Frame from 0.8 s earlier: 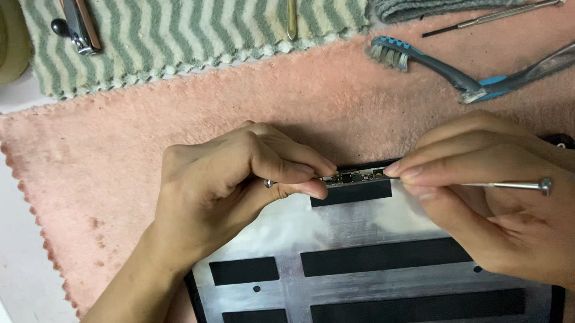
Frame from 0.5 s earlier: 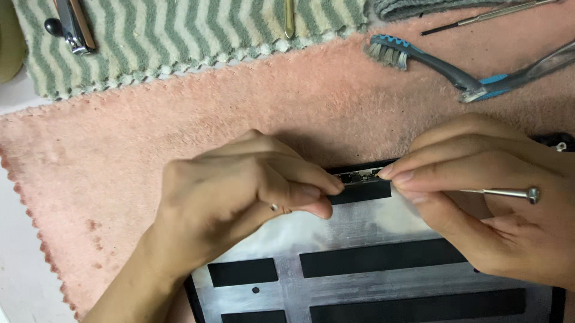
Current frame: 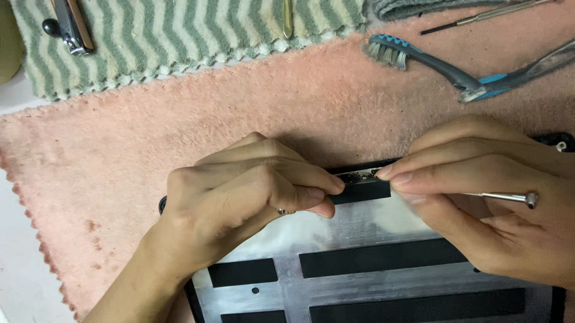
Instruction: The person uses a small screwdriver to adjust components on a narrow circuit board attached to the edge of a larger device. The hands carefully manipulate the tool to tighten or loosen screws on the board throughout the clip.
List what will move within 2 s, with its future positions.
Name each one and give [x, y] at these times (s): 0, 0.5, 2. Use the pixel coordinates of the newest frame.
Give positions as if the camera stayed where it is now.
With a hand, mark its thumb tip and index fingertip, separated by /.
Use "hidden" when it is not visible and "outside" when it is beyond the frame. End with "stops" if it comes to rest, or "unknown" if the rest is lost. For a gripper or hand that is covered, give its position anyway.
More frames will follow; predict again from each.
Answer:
left hand: [334, 205]/[302, 210] [331, 204]/[308, 206] [337, 205]/[320, 203]

